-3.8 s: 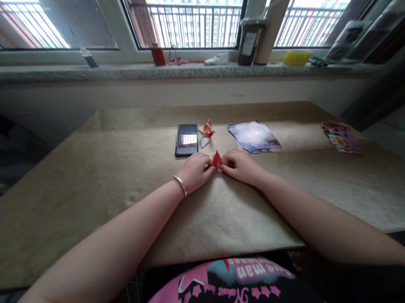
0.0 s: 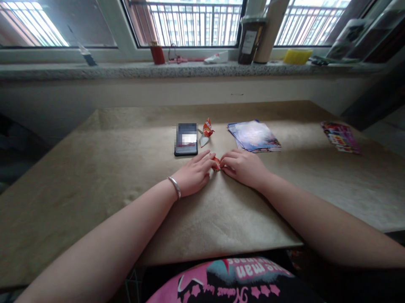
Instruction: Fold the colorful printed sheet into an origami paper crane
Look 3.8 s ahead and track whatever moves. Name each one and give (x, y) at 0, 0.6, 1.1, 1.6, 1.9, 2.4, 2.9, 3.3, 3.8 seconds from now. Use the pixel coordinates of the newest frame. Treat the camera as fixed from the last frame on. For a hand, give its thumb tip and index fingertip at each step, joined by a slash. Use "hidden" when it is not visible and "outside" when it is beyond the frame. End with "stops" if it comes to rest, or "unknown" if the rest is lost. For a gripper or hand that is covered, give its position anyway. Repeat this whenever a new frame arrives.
left hand: (206, 174)/(216, 168) (210, 170)/(209, 171) (214, 170)/(209, 170) (211, 167)/(206, 169) (209, 167)/(212, 159) (211, 168)/(213, 167) (210, 170)/(213, 170) (215, 171)/(211, 173) (211, 170)/(209, 172)

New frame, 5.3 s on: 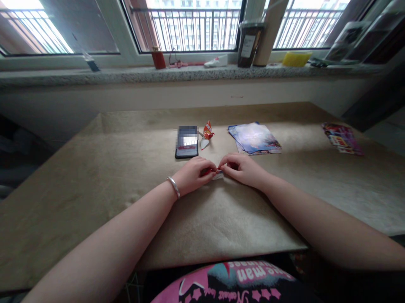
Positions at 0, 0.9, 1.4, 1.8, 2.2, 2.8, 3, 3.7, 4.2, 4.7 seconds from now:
red patterned folded origami paper: (218, 171) (217, 171) (217, 173) (218, 173) (217, 170) (217, 172) (217, 172) (218, 170) (219, 166) (214, 161)
left hand: (216, 174)/(216, 174) (214, 175)/(213, 177) (212, 178)/(214, 177) (213, 180)/(215, 177) (213, 171)/(210, 171) (213, 171)/(209, 174) (217, 173)/(211, 172) (212, 168)/(208, 170) (214, 163)/(211, 167) (216, 166)/(217, 167)
right hand: (222, 170)/(220, 171) (221, 173)/(222, 176) (222, 177)/(221, 178) (223, 176)/(224, 176) (224, 170)/(224, 171) (220, 172)/(223, 173) (220, 171)/(223, 173) (225, 170)/(227, 171) (226, 166)/(228, 169) (219, 167)/(222, 168)

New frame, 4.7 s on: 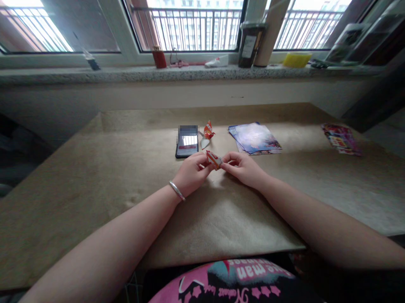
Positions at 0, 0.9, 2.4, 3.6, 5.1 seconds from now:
red patterned folded origami paper: (215, 161) (213, 163) (218, 180) (218, 174) (218, 176)
left hand: (217, 165)/(218, 166) (217, 162)/(213, 166) (220, 181)/(215, 182) (222, 171)/(216, 172) (224, 173)/(215, 177)
right hand: (219, 166)/(222, 168) (217, 169)/(218, 169) (220, 175)/(219, 172) (222, 168)/(223, 167) (224, 170)/(224, 172)

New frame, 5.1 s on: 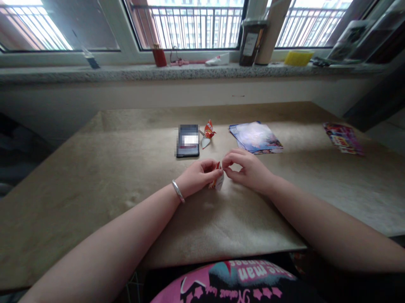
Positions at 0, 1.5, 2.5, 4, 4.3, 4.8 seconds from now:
red patterned folded origami paper: (219, 176) (214, 172) (216, 168) (220, 158) (220, 162) (221, 164)
left hand: (225, 173)/(217, 176) (220, 166)/(215, 171) (222, 163)/(218, 169) (220, 167)/(219, 160) stops
right hand: (226, 169)/(226, 171) (222, 169)/(224, 172) (218, 169)/(222, 169) (221, 164)/(224, 162) (225, 157)/(223, 158) (227, 157)/(226, 159)

